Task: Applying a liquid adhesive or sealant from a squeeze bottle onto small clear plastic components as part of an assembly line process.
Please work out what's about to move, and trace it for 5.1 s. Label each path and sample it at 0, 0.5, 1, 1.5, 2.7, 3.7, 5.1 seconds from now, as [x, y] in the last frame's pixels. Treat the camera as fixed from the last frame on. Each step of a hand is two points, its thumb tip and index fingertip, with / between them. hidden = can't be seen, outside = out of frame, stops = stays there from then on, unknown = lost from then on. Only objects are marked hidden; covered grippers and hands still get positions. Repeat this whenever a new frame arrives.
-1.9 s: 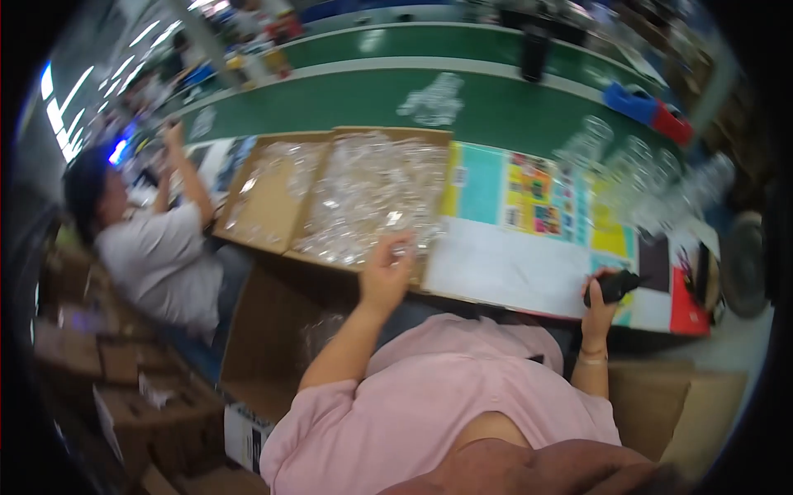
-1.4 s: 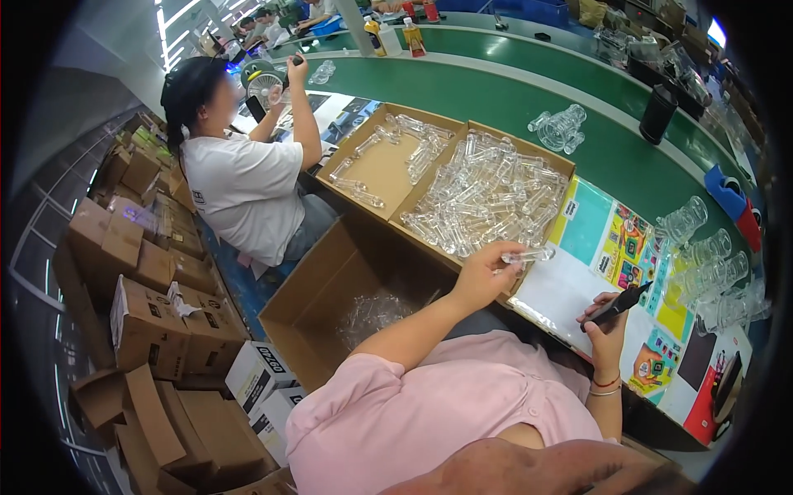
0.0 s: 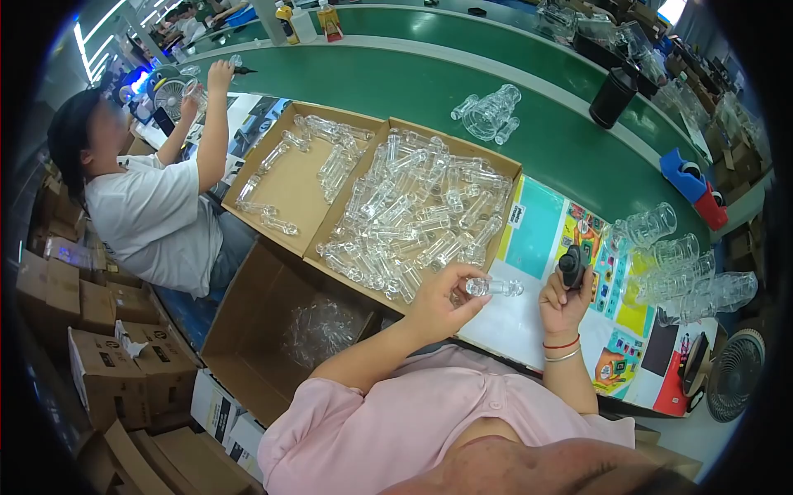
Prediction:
left hand: [483, 302]/[481, 278] [484, 305]/[484, 282] [480, 298]/[477, 273] [486, 302]/[486, 280] [486, 296]/[486, 274] [488, 298]/[488, 274] [492, 300]/[498, 275]

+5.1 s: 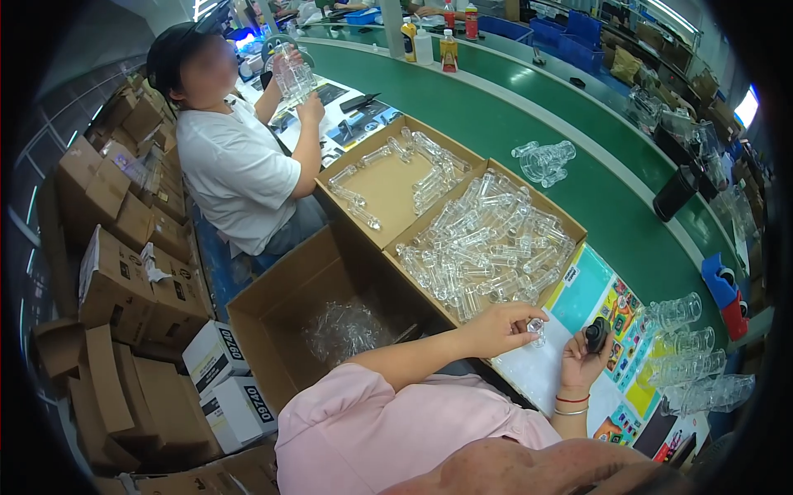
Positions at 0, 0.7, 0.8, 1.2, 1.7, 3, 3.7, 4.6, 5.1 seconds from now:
black squeeze bottle: [597, 334] [597, 334] [596, 335] [596, 334] [594, 335] [628, 398] [593, 437] [604, 422] [586, 438]
small clear plastic limb piece: [535, 330] [534, 332] [533, 332] [533, 333] [531, 335] [561, 366] [563, 384] [557, 382] [549, 372]
left hand: [533, 338]/[543, 318] [534, 339]/[548, 323] [533, 340]/[548, 324] [535, 341]/[548, 324] [532, 342]/[537, 325] [540, 377]/[550, 350] [536, 402]/[544, 377] [529, 399]/[539, 380] [526, 388]/[539, 374]
right hand: [614, 332]/[601, 329] [613, 331]/[600, 328] [613, 332]/[600, 329] [613, 332]/[600, 330] [612, 333]/[599, 328] [650, 414]/[649, 382] [589, 449]/[608, 423] [612, 434]/[624, 406] [575, 438]/[602, 425]

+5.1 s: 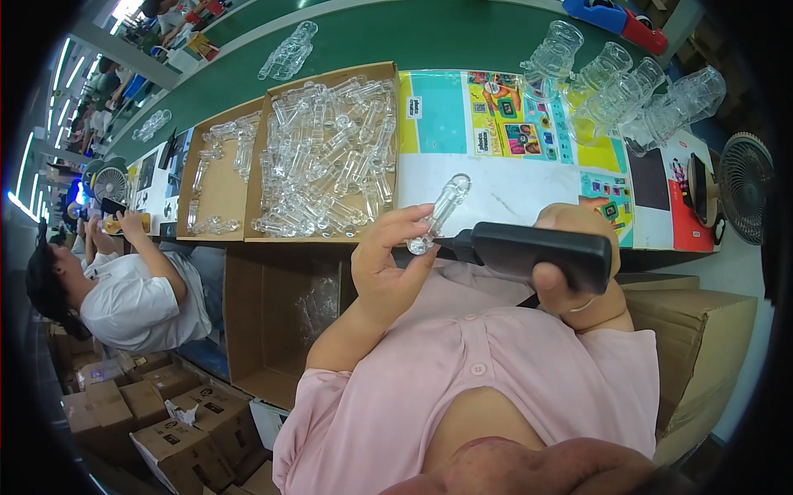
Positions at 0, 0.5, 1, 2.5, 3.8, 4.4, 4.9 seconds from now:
black squeeze bottle: [533, 254] [514, 306] [501, 325] [542, 143] [546, 149] [517, 179] [517, 179]
small clear plastic limb piece: [440, 213] [441, 236] [442, 248] [454, 138] [482, 196] stops
small clear plastic limb piece: hidden hidden hidden hidden [410, 173] [404, 186] [421, 191]
left hand: [435, 246]/[422, 225] [434, 254]/[417, 220] [433, 261]/[414, 222] [451, 146]/[448, 125] [387, 206]/[381, 187] [398, 214]/[382, 200] [410, 225]/[395, 208]
right hand: [521, 263]/[540, 226] [500, 340]/[531, 288] [507, 327]/[524, 316] [557, 130]/[543, 141] [555, 133]/[534, 138] [530, 154]/[512, 169] [528, 160]/[513, 175]

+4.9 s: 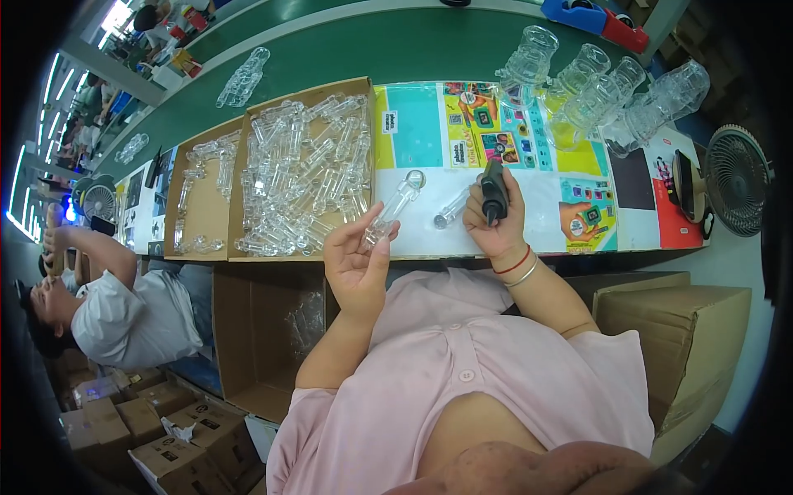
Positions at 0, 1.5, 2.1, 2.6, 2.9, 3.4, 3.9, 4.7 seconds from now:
black squeeze bottle: [494, 189] [526, 264] [516, 251] [522, 281] [504, 310] [493, 337] [486, 342] [484, 313]
small clear plastic limb piece: [394, 207] [434, 232] [423, 233] [419, 243] [408, 242] [423, 269] [403, 273] [391, 251]
left hand: [384, 241]/[369, 225] [429, 281]/[395, 256] [421, 281]/[389, 265] [414, 287]/[392, 274] [410, 280]/[384, 264] [405, 283]/[393, 247] [402, 286]/[395, 250] [398, 274]/[378, 253]
right hand: [505, 168]/[489, 185] [531, 280]/[537, 230] [534, 273]/[532, 213] [515, 294]/[524, 247] [483, 338]/[502, 290] [481, 372]/[509, 324] [480, 377]/[506, 333] [482, 351]/[499, 294]

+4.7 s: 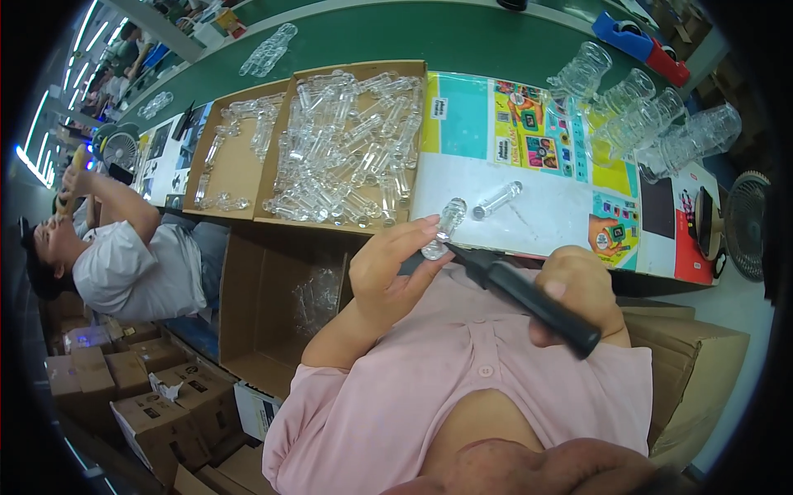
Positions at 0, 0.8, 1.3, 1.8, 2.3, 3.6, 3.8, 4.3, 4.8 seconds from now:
black squeeze bottle: [533, 301] [592, 210] [608, 221] [642, 238] [613, 200] [610, 206] [616, 202] [606, 198] [606, 202]
small clear plastic limb piece: [444, 229] [483, 245] [489, 258] [462, 247] [378, 279] [400, 263] [393, 264] [356, 233] [391, 193]
left hand: [444, 254]/[433, 229] [491, 254]/[491, 220] [498, 268]/[500, 235] [455, 246]/[451, 213] [389, 253]/[397, 228] [414, 242]/[408, 230] [405, 239]/[410, 221] [344, 199]/[370, 183] [376, 166]/[391, 163]
right hand: [522, 339]/[552, 283] [603, 204]/[584, 208] [623, 217]/[603, 214] [653, 235]/[646, 218] [624, 196]/[611, 178] [620, 198]/[604, 183] [623, 198]/[608, 183] [615, 199]/[601, 186] [614, 200]/[599, 188]

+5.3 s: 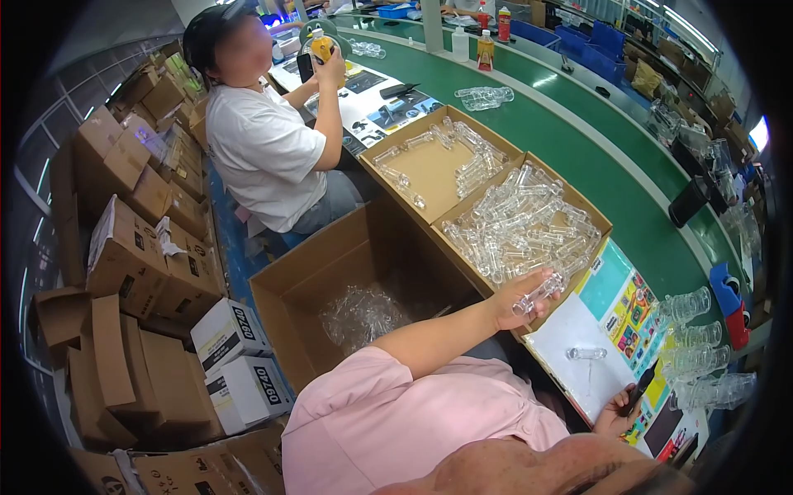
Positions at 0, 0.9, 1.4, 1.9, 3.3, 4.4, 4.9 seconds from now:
black squeeze bottle: [636, 394] [635, 391] [663, 436] [673, 435] stops
small clear plastic limb piece: [538, 295] [529, 303] [523, 278] [528, 287] [627, 405] [595, 372] hidden
large clear plastic figure body: [683, 306] [683, 306] [683, 306] [683, 306] [655, 285] [606, 324] [576, 445]
left hand: [546, 271]/[554, 277] [540, 280]/[558, 283] [533, 259]/[550, 261] [533, 261]/[547, 267] [639, 302]/[635, 279] [581, 357]/[586, 300] [533, 446]/[589, 417]
right hand: [641, 399]/[638, 384] [630, 404]/[639, 386] [655, 431]/[669, 442] [667, 430]/[676, 448] [640, 402]/[647, 386] [588, 380]/[613, 351] [593, 430]/[589, 397]

